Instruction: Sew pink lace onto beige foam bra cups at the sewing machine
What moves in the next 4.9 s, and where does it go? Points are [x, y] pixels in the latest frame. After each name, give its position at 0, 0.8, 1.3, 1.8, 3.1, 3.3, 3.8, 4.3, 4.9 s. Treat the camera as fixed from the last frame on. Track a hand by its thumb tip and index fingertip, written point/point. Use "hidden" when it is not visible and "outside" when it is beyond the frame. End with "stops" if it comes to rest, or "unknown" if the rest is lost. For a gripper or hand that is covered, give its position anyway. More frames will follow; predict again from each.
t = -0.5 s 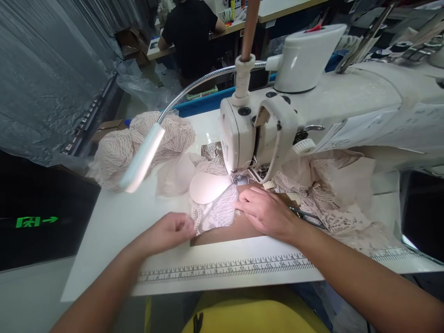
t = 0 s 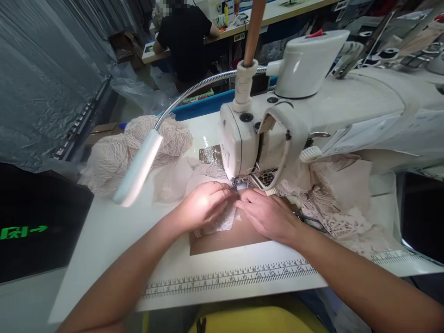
beige foam bra cup with pink lace: [212, 192] [212, 192] [213, 191] [211, 191] [211, 185] [209, 183] [205, 178] [214, 195] [218, 195]
left hand: [229, 204]/[236, 198] [231, 212]/[235, 195] [227, 214]/[234, 200] [227, 220]/[237, 211] [228, 204]/[235, 192] [225, 203]/[235, 194] [223, 196]/[232, 187] [229, 213]/[226, 198] [231, 217]/[233, 222]
right hand: [246, 207]/[236, 208] [247, 205]/[238, 205] [249, 207]/[236, 205] [251, 221]/[236, 220] [251, 210]/[240, 209] [250, 203]/[238, 202] [248, 197]/[236, 193] [252, 199]/[241, 193] [254, 202]/[240, 193]

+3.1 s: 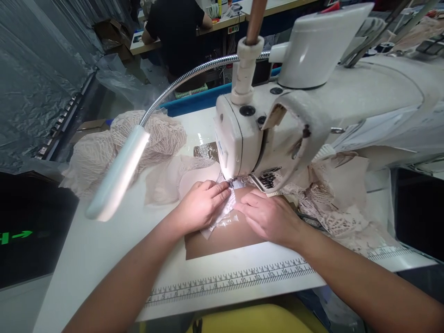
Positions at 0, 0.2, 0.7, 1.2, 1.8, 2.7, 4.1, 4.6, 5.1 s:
beige foam bra cup with pink lace: [207, 185] [205, 183] [201, 178] [211, 195] [215, 196] [215, 197] [205, 179] [194, 177] [224, 257]
small black thread snips: [311, 221] [311, 221] [311, 221] [311, 221] [311, 221] [311, 221] [311, 221] [293, 216] [277, 212]
left hand: [225, 204]/[232, 192] [222, 203]/[232, 193] [220, 196]/[228, 186] [226, 214]/[222, 198] [229, 219]/[230, 223] [229, 212]/[232, 195] [214, 195]/[223, 182] [213, 192]/[215, 182] [233, 290]/[245, 263]
right hand: [249, 210]/[237, 210] [247, 204]/[235, 202] [246, 197]/[233, 192] [250, 199]/[238, 193] [251, 202]/[237, 193] [243, 213]/[248, 221] [232, 205]/[229, 194] [255, 212]/[248, 208] [295, 216]/[275, 204]

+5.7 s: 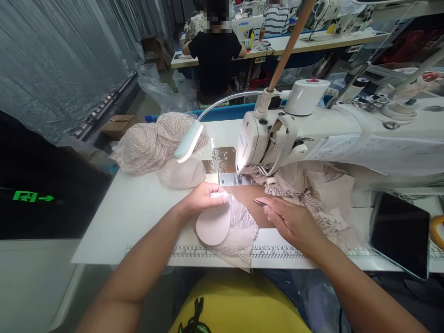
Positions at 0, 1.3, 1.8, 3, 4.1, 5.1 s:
beige foam bra cup with pink lace: [225, 225] [233, 221] [225, 208] [223, 201] [230, 232] [262, 235]
beige foam bra cup with pink lace: [182, 173] [182, 173] [182, 173] [182, 173] [182, 173] [214, 216]
small black thread snips: [262, 203] [252, 193] [251, 196] [247, 196] [245, 211] [230, 189]
left hand: [230, 200]/[227, 201] [222, 193]/[217, 196] [226, 178]/[227, 180] [231, 193]/[239, 180] [222, 203]/[229, 194] [216, 195]/[216, 189]
right hand: [268, 208]/[255, 199] [245, 196]/[246, 197] [251, 199]/[239, 192] [250, 198]/[241, 189] [241, 209]/[230, 202] [221, 194]/[224, 197]

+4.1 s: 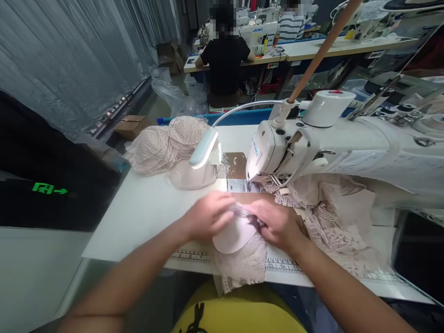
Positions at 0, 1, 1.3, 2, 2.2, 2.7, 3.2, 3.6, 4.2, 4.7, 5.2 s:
beige foam bra cup with pink lace: [238, 240] [272, 247] [271, 246] [270, 248] [270, 248] [271, 246] [269, 246] [270, 246] [276, 248] [278, 251] [277, 252]
beige foam bra cup with pink lace: [191, 175] [222, 222] [216, 221] [225, 234] [224, 234] [224, 235] [224, 239] [224, 239] [230, 226] [231, 215] [227, 201]
small black thread snips: [255, 220] [243, 198] [245, 202] [245, 200] [244, 200] [243, 198] [241, 204] [243, 204] [255, 200] [258, 205] [255, 206]
left hand: [231, 210]/[238, 201] [225, 201]/[225, 195] [210, 203]/[210, 200] [227, 211]/[228, 203] [230, 207]/[226, 207] [231, 204]/[232, 207] [233, 208]/[231, 212] [235, 209]/[227, 211] [226, 205]/[223, 206] [236, 190]/[239, 186] [239, 201]/[247, 188]
right hand: [250, 217]/[239, 209] [231, 201]/[233, 204] [235, 207]/[239, 213] [233, 201]/[237, 208] [233, 201]/[233, 206] [241, 201]/[233, 194] [235, 205]/[232, 204] [235, 206]/[234, 204] [246, 200]/[249, 200] [258, 207]/[247, 197] [260, 208]/[250, 195]

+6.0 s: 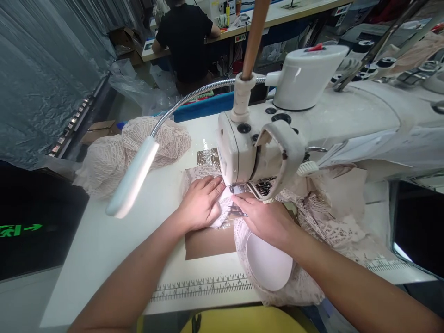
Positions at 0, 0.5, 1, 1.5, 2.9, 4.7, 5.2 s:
beige foam bra cup with pink lace: [272, 263] [272, 262] [141, 237] [121, 165] hidden hidden hidden
beige foam bra cup with pink lace: [212, 199] [204, 199] [111, 245] [108, 172] hidden hidden hidden
small black thread snips: [238, 210] [290, 235] [154, 208] hidden hidden hidden [346, 234]
beige bra cup with sheer mesh and lace: hidden hidden hidden hidden [303, 251] hidden [255, 300]
heap of pink lace bra pieces: [333, 208] [333, 208] [333, 208] [333, 208] hidden [337, 206] [343, 212]
left hand: [218, 202]/[224, 190] [213, 201]/[216, 187] [112, 220]/[107, 226] [123, 173]/[109, 156] unknown
right hand: [245, 212]/[232, 199] [281, 238]/[287, 237] [144, 213]/[143, 210] unknown

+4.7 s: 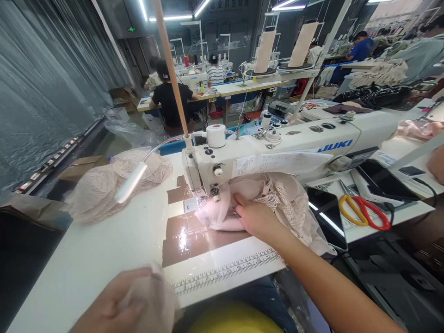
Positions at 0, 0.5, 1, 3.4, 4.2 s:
small black thread snips: hidden [272, 222] [292, 233] hidden [220, 233]
beige bra cup with sheer mesh and lace: hidden [213, 280] [244, 283] [157, 247] [161, 244]
heap of pink lace bra pieces: [267, 205] [269, 207] [282, 208] [274, 220] [274, 220]
right hand: [242, 216]/[240, 218] [275, 224]/[268, 219] [276, 229]/[263, 223] unknown

